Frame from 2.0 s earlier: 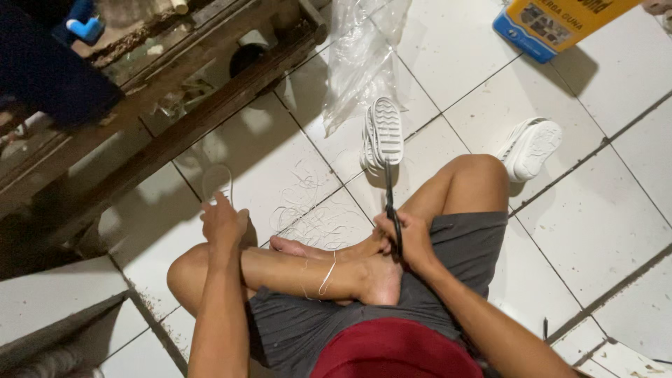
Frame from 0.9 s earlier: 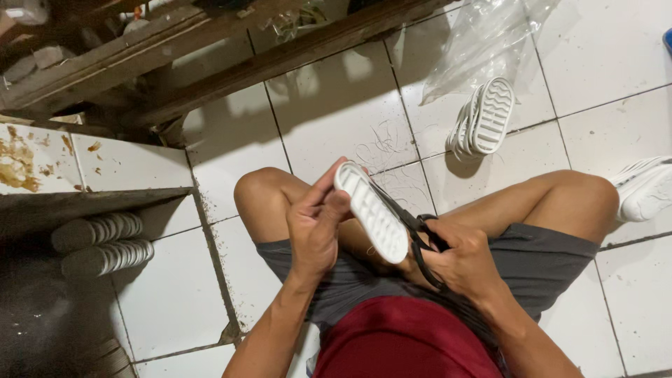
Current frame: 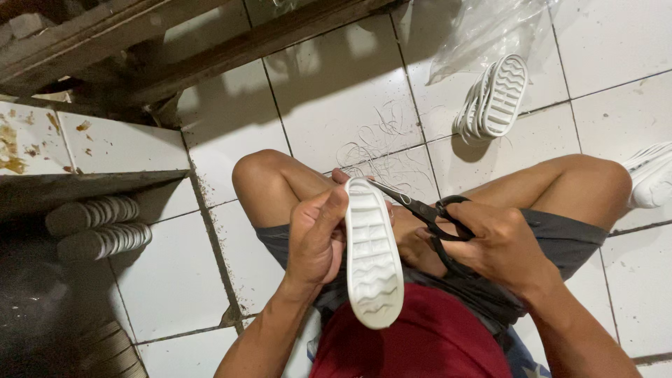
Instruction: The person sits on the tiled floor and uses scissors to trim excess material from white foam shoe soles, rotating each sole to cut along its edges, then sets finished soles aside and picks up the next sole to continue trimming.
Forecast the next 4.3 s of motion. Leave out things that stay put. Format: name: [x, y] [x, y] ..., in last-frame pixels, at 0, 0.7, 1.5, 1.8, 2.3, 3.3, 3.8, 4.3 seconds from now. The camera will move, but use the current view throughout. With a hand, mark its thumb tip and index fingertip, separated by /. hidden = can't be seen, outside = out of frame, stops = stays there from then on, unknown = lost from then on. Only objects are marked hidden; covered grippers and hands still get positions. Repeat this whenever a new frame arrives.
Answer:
black scissors: [422, 211] [429, 216] [440, 201] [441, 229] [436, 233] [423, 226] [450, 205] [437, 224]
white foam shoe sole: [373, 253] [353, 271] [358, 237] [311, 222] [322, 203] [369, 219] [387, 230] [378, 221]
left hand: [336, 195]/[375, 200] [340, 189]/[382, 222] [410, 261]/[397, 202] [375, 242]/[349, 181] [374, 247]/[340, 171] [384, 280]/[390, 223] [389, 290]/[392, 189] [336, 212]/[347, 154]
right hand: [428, 238]/[449, 219] [433, 242]/[457, 220] [432, 219]/[426, 228] [435, 267]/[460, 227] [434, 268]/[460, 244] [434, 248]/[446, 227] [422, 245]/[427, 245] [438, 261]/[458, 226]

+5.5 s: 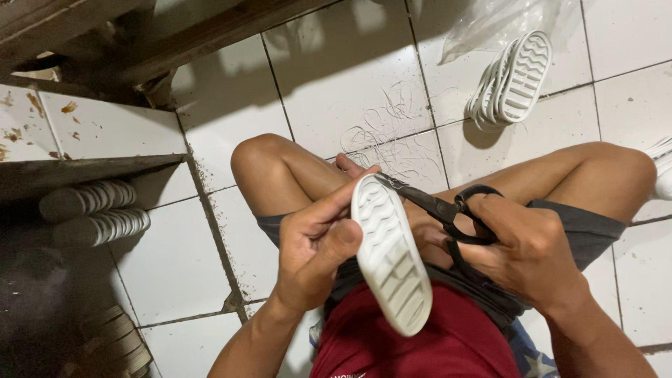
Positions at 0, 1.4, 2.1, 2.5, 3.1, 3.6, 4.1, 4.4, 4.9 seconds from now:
black scissors: [441, 210] [449, 213] [441, 215] [444, 218] [427, 215] [475, 182] [430, 204] [435, 207] [472, 192]
white foam shoe sole: [391, 254] [324, 255] [316, 202] [328, 225] [358, 213] [397, 246] [355, 226] [356, 234] [390, 231]
left hand: [353, 229]/[369, 175] [342, 180]/[386, 211] [364, 235]/[334, 154] [387, 247]/[345, 164] [381, 271]/[386, 206] [411, 271]/[411, 199] [323, 192]/[388, 204] [321, 192]/[390, 208] [361, 193]/[396, 214]
right hand: [452, 233]/[475, 220] [448, 251]/[464, 216] [427, 260]/[441, 221] [441, 252]/[467, 221] [435, 244]/[460, 222] [447, 226]/[438, 217] [426, 237]/[454, 202] [452, 237]/[473, 206] [444, 228]/[437, 232]

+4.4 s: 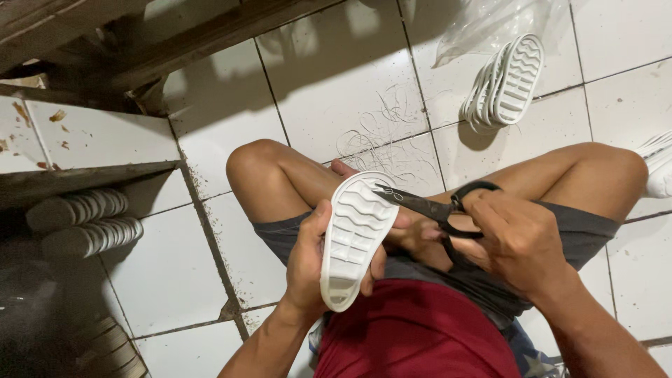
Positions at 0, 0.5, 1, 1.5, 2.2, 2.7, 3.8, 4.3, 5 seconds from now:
black scissors: [436, 211] [472, 195] [422, 170] [401, 146] stops
white foam shoe sole: [357, 239] [389, 235] [400, 176] [483, 95] hidden hidden hidden hidden hidden
stack of white foam soles: [504, 83] [504, 83] [504, 83] [504, 83] [523, 79] [496, 74] [433, 149] [177, 237] [105, 270]
left hand: [320, 198]/[390, 213] [359, 197]/[394, 217] [393, 151]/[405, 148] [482, 101]/[443, 73] [486, 138]/[474, 77] [482, 123]/[450, 54] [436, 184]/[410, 137] [199, 228]/[209, 206] [101, 259]/[127, 250]
right hand: [451, 239]/[471, 208] [443, 230]/[436, 234] [413, 182]/[413, 179] [489, 138]/[480, 135] [484, 114]/[544, 53] [454, 112]/[520, 43] [427, 162]/[434, 106] [438, 115]/[424, 117] [431, 154]/[435, 142]

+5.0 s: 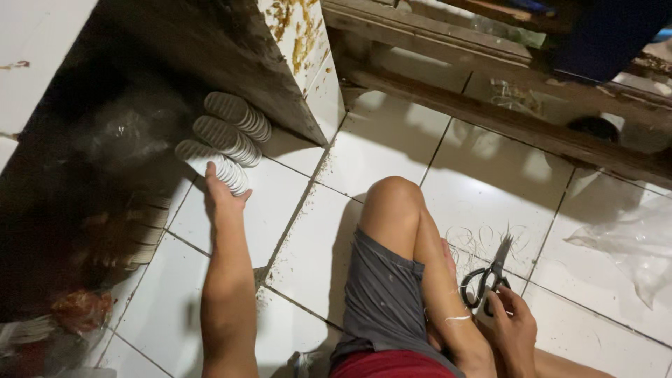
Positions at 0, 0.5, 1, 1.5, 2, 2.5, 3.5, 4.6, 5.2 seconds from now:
black scissors: [494, 273] [494, 273] [483, 274] [550, 313] outside outside outside [528, 327] [517, 339]
stack of white foam soles: outside outside outside outside outside outside [460, 172] [455, 168] [455, 168]
left hand: [205, 154]/[217, 161] [190, 160]/[202, 154] [382, 219]/[375, 196] [566, 374]/[597, 357] outside outside [452, 166]/[446, 163] [468, 231]/[476, 205] [459, 200]/[469, 173]
right hand: [492, 294]/[500, 288] [481, 291]/[498, 287] [455, 292]/[478, 289] [476, 297]/[478, 288] outside outside outside [489, 316]/[495, 316] [478, 334]/[465, 329]

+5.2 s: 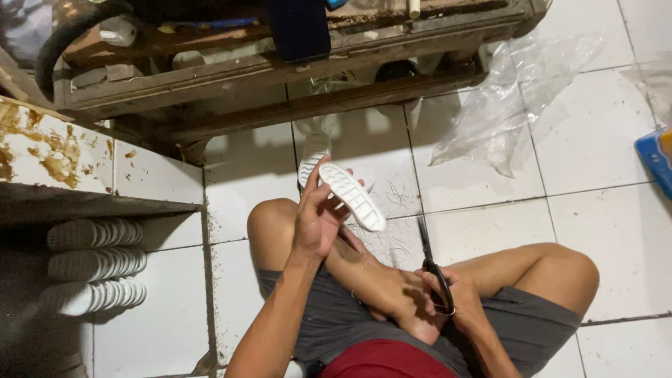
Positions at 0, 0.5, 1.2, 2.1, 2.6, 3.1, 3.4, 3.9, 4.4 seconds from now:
black scissors: [430, 267] [431, 270] [426, 257] [435, 259] [425, 266] [413, 277] [446, 249] [431, 279] [435, 282]
white foam shoe sole: [352, 196] [381, 224] [394, 253] [365, 284] [377, 267] [384, 264] [379, 283] [331, 239] [342, 255]
left hand: [326, 186]/[327, 158] [350, 212]/[357, 173] [372, 239]/[378, 205] [370, 237]/[390, 268] [357, 220]/[395, 244] [363, 230]/[382, 209] [398, 269]/[413, 250] [376, 273]/[354, 209] [390, 300]/[367, 224]
right hand: [425, 275]/[417, 276] [423, 293]/[435, 274] [424, 276]/[441, 267] [434, 284]/[461, 274] [421, 291]/[443, 282] [411, 293]/[428, 295] [424, 278]/[414, 283] [419, 315]/[434, 280] [432, 311]/[459, 299]

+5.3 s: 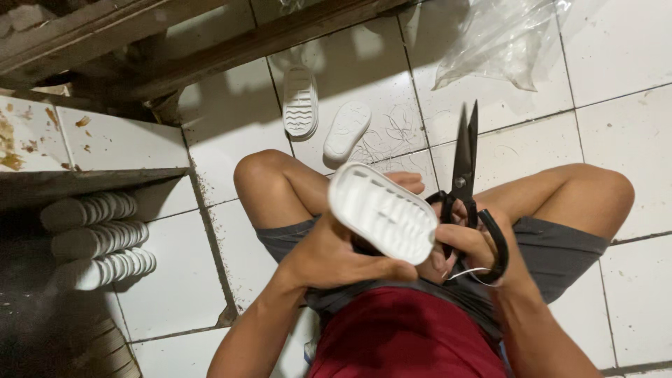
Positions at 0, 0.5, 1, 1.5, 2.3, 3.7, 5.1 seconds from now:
black scissors: [462, 189] [448, 225] [433, 224] [436, 219] [447, 197] [424, 230] [493, 188]
white foam shoe sole: [382, 213] [370, 198] [387, 216] [386, 264] [368, 242] [358, 218] [482, 118]
left hand: [410, 277]/[417, 197] [325, 183]/[336, 137] [361, 211]/[358, 160] [347, 204]/[379, 199] [409, 255]/[404, 196] [381, 270]/[387, 221] [328, 117]/[303, 93]
right hand: [436, 228]/[424, 225] [438, 258]/[440, 234] [441, 242]/[454, 231] [445, 238]/[469, 231] [436, 221]/[427, 232] [434, 252]/[448, 236] [479, 184]/[470, 186]

